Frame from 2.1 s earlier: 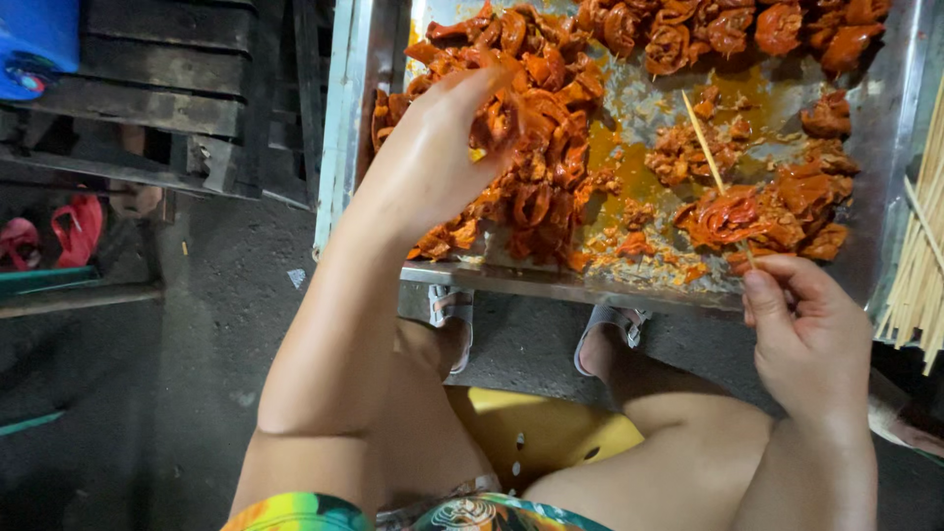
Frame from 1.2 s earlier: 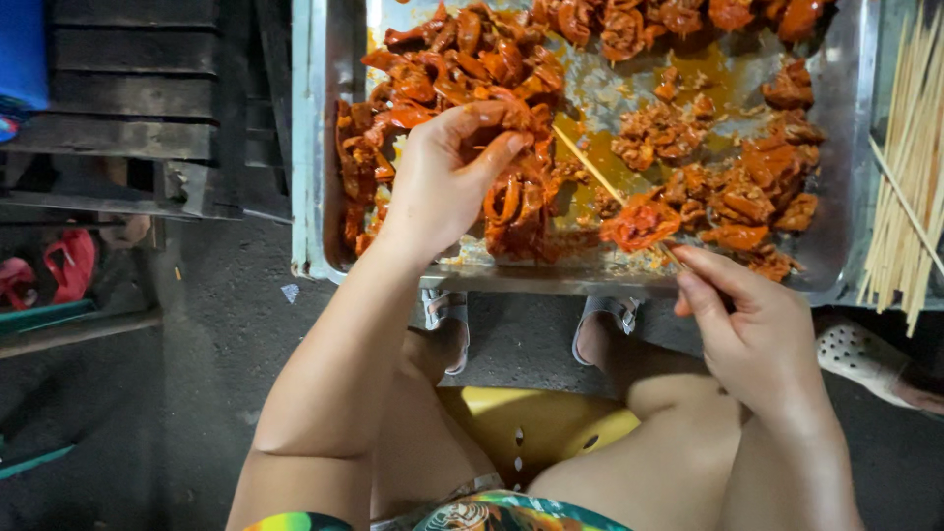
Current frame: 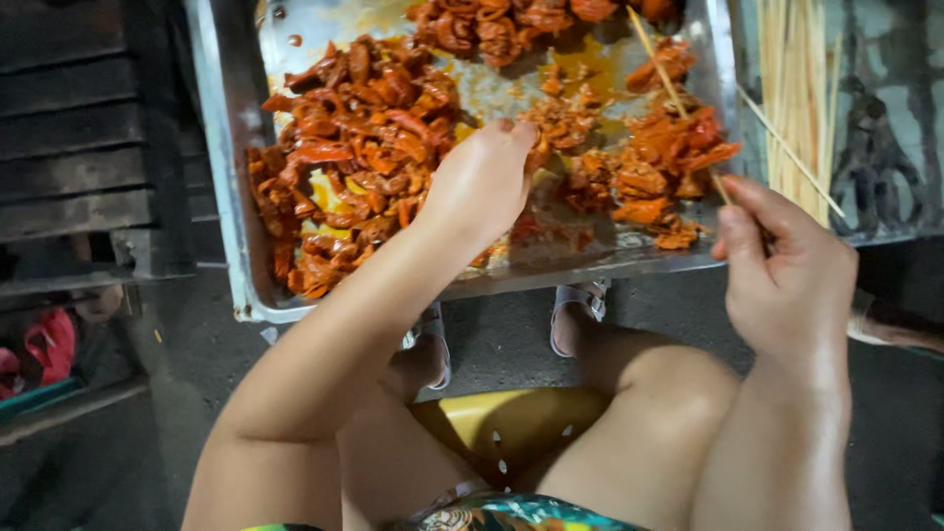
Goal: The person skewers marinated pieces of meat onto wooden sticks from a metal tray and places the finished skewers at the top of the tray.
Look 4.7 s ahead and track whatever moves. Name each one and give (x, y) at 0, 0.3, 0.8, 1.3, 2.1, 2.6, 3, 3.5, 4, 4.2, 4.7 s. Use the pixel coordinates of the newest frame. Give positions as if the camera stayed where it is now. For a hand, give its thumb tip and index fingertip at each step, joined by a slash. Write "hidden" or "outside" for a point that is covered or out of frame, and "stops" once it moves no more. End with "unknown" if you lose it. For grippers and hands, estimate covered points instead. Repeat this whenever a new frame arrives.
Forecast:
wooden skewer threaded with meat: (693, 136) (679, 138) (657, 145) (580, 208) (570, 217) (584, 211) (665, 160) (648, 172) (608, 197) stops
marinated meat strip: (649, 71) (632, 76) (606, 90) (519, 180) (512, 184) (519, 158) (612, 109) (596, 115) (553, 154) stops
small marinated meat chunk: hidden hidden hidden (472, 126) (466, 138) (509, 130) (615, 75) (589, 91) (545, 140) (546, 140) hidden
small marinated meat chunk: hidden hidden hidden hidden hidden hidden hidden (518, 78) (509, 104) (516, 114) (532, 138)
left hand: (527, 169)/(521, 140) (540, 162)/(531, 149) (546, 168)/(535, 152) (452, 149)/(464, 113) (445, 139)/(457, 122) (498, 165)/(507, 114) (527, 119)/(532, 112) (524, 103)/(513, 49) (481, 105)/(491, 61) (496, 110)/(512, 81) (518, 145)/(533, 109)
right hand: (727, 212)/(728, 184) (718, 214)/(721, 185) (701, 216)/(700, 189) (640, 265)/(633, 238) (628, 267)/(622, 240) (643, 264)/(638, 238) (717, 238)/(719, 209) (701, 245)/(698, 218) (669, 262)/(663, 234) stops

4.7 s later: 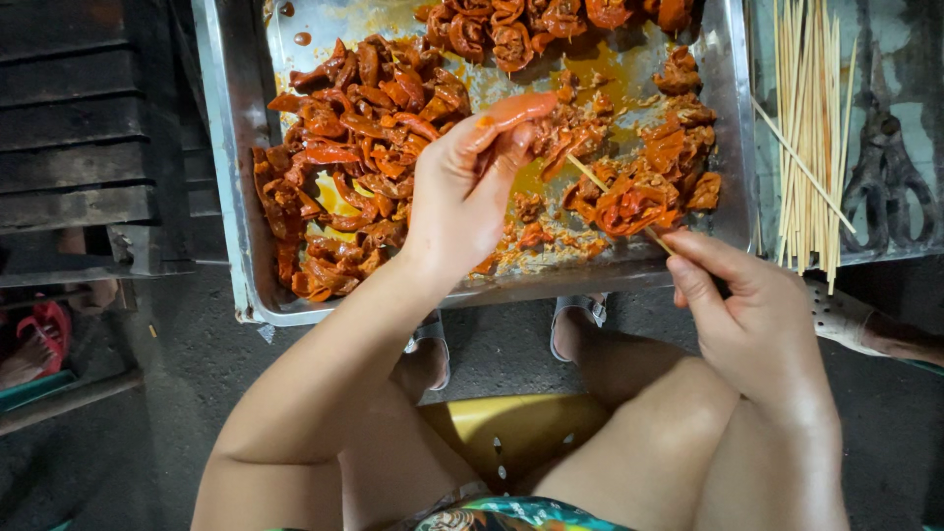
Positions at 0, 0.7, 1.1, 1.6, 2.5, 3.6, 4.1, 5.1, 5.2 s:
wooden skewer threaded with meat: (619, 198) (608, 192) (588, 195) (585, 197) (579, 212) (627, 168) (620, 170) (547, 215) (551, 213)
marinated meat strip: (558, 155) (566, 150) (543, 162) (540, 166) hidden (609, 151) (601, 152) (526, 204) (530, 200)
small marinated meat chunk: (543, 133) (564, 135) (548, 149) (542, 156) hidden hidden hidden hidden hidden
left hand: (528, 140)/(544, 103) (528, 170)/(539, 141) (495, 145)/(482, 118) (474, 141)/(472, 131) (520, 204)/(559, 147) (373, 215)/(399, 181) (383, 211)/(373, 206) (434, 169)/(430, 147) (409, 173)/(408, 148)
right hand: (674, 265)/(671, 236) (667, 266)/(663, 238) (653, 273)/(651, 245) (654, 271)/(652, 245) (649, 273)/(643, 245) (676, 247)/(674, 224) (668, 246)/(666, 221) (620, 273)/(611, 242) (624, 270)/(617, 240)

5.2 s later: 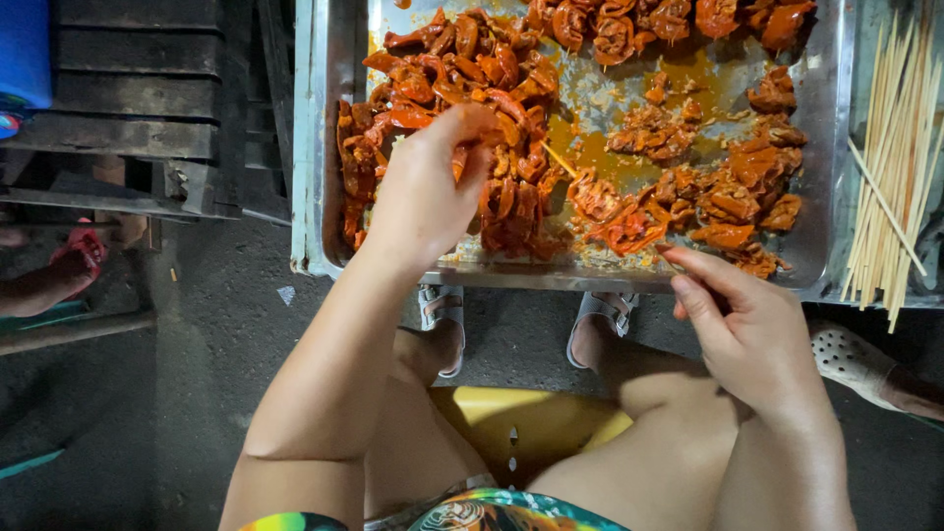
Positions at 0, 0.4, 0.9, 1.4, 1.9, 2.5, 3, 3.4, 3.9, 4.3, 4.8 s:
wooden skewer threaded with meat: (612, 214) (616, 210) (612, 216) (608, 216) (627, 208) (819, 137) (759, 150) (677, 196) (677, 185) (675, 181) (667, 195)
marinated meat strip: (593, 198) (598, 195) (593, 203) (589, 203) (607, 192) (812, 111) (752, 128) (661, 183) (664, 174) (665, 172) (657, 188)
marinated meat strip: hidden hidden (528, 159) (527, 146) (573, 164) (765, 69) (709, 97) (616, 163) (645, 146) (642, 143) (633, 158)
small marinated meat chunk: hidden hidden hidden hidden hidden hidden (631, 98) (596, 86) (624, 106) (637, 115) (629, 131)
left hand: (483, 149)/(487, 123) (509, 208)/(484, 197) (511, 160)/(515, 145) (518, 159)/(519, 129) (551, 195)/(575, 146) (660, 129)/(662, 113) (618, 97)/(623, 66) (588, 92)/(597, 55) (622, 127)/(629, 90) (617, 121)/(630, 85) (609, 101)/(619, 57)
right hand: (679, 283)/(675, 251) (680, 284)/(677, 252) (680, 288)/(673, 256) (678, 287)/(672, 257) (692, 277)/(688, 247) (841, 254)/(854, 221) (809, 260)/(811, 226) (745, 285)/(736, 254) (737, 282)/(732, 251) (739, 279)/(734, 248) (736, 286)/(731, 257)

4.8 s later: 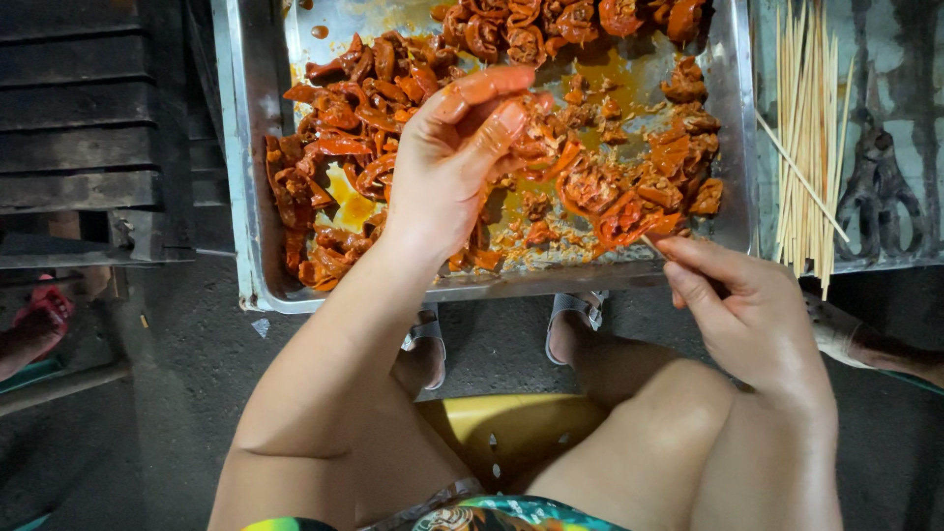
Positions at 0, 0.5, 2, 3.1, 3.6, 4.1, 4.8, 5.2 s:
wooden skewer threaded with meat: (597, 192) (599, 191) (578, 199) (573, 193) (574, 196) (572, 174) (656, 42) outside
marinated meat strip: (553, 162) (550, 173) (534, 166) (544, 147) (556, 158) (550, 136) hidden hidden
small marinated meat chunk: (538, 139) (545, 154) hidden (562, 150) (567, 155) (558, 139) hidden hidden
left hand: (513, 114)/(518, 74) (534, 132)/(537, 108) (510, 169)/(510, 135) (494, 136)/(478, 121) (520, 148)/(522, 135) (577, 187)/(561, 107) (549, 196)/(524, 130) (553, 244)/(554, 209)
right hand: (670, 269)/(663, 242) (681, 269)/(672, 243) (662, 274)/(659, 246) (667, 278)/(661, 250) (669, 276)/(664, 250) (658, 273)/(653, 256) (818, 156)/(813, 135) outside

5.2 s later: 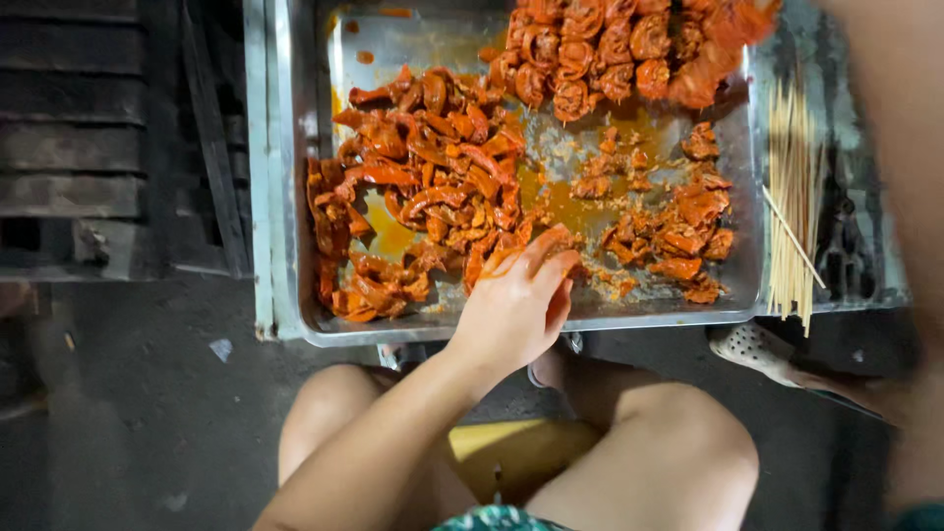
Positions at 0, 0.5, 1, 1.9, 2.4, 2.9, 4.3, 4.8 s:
wooden skewer threaded with meat: (723, 44) (714, 100) stops
thin wooden skewer: (794, 236) (794, 236) (776, 230) (740, 218) (682, 233) (568, 258) (623, 243) (613, 237)
marinated meat strip: hidden hidden hidden hidden hidden (492, 176) (587, 184) (577, 186)
left hand: (567, 289)/(571, 257) (564, 285)/(565, 255) (568, 292)/(570, 262) (470, 246)/(486, 219) (422, 193)/(427, 176) (500, 196)/(493, 179) (423, 207)/(429, 183) (414, 174)/(431, 136)
right hand: (845, 76)/(833, 75) (901, 74)/(883, 78) (801, 213)/(820, 175) (736, 250)/(703, 290) (683, 273)/(657, 234) (610, 315)/(595, 275) (640, 299)/(634, 256) (633, 299)/(627, 254)

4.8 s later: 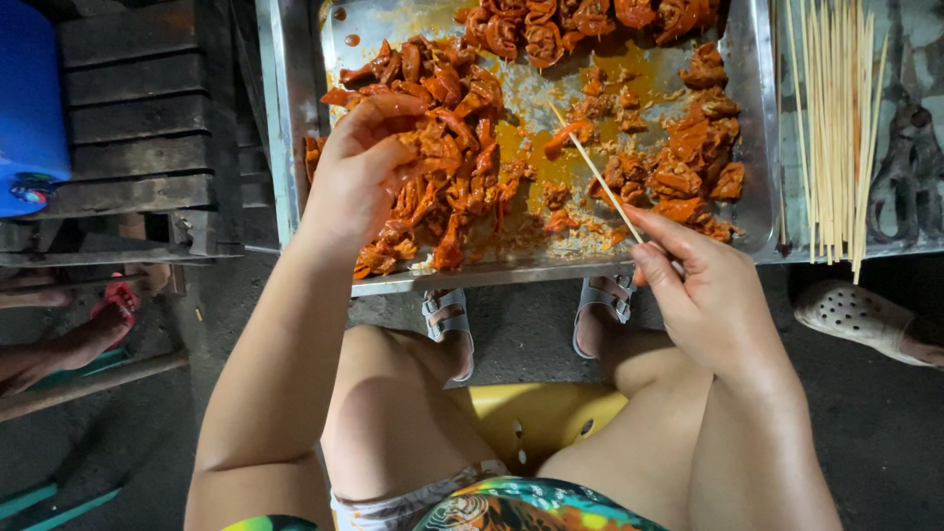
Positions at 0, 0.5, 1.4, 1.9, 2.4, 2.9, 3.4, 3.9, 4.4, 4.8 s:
thin wooden skewer: (606, 187) (629, 176) (633, 167) (712, 143) (709, 145) (636, 188) (621, 201) stops
marinated meat strip: (568, 137) (593, 117) (601, 111) (678, 89) (666, 100) (594, 158) (577, 167) stops
small marinated meat chunk: hidden hidden hidden hidden hidden (544, 127) (550, 133) (561, 145) stops
left hand: (406, 144)/(419, 106) (562, 160)/(585, 109) (449, 220)/(428, 197) (555, 214)/(570, 186) (587, 192)/(594, 170) (505, 107)/(511, 96) (538, 130)/(547, 109) (555, 155)/(555, 137) (537, 143)/(529, 125) (533, 133)/(533, 116)
right hand: (637, 254)/(631, 206) (654, 244)/(650, 199) (654, 250)/(658, 205) (736, 232)/(745, 194) (735, 229)/(741, 189) (695, 257)/(686, 221) (680, 260)/(669, 223) (670, 258)/(661, 222) (672, 260)/(667, 221) (678, 258)/(670, 220)

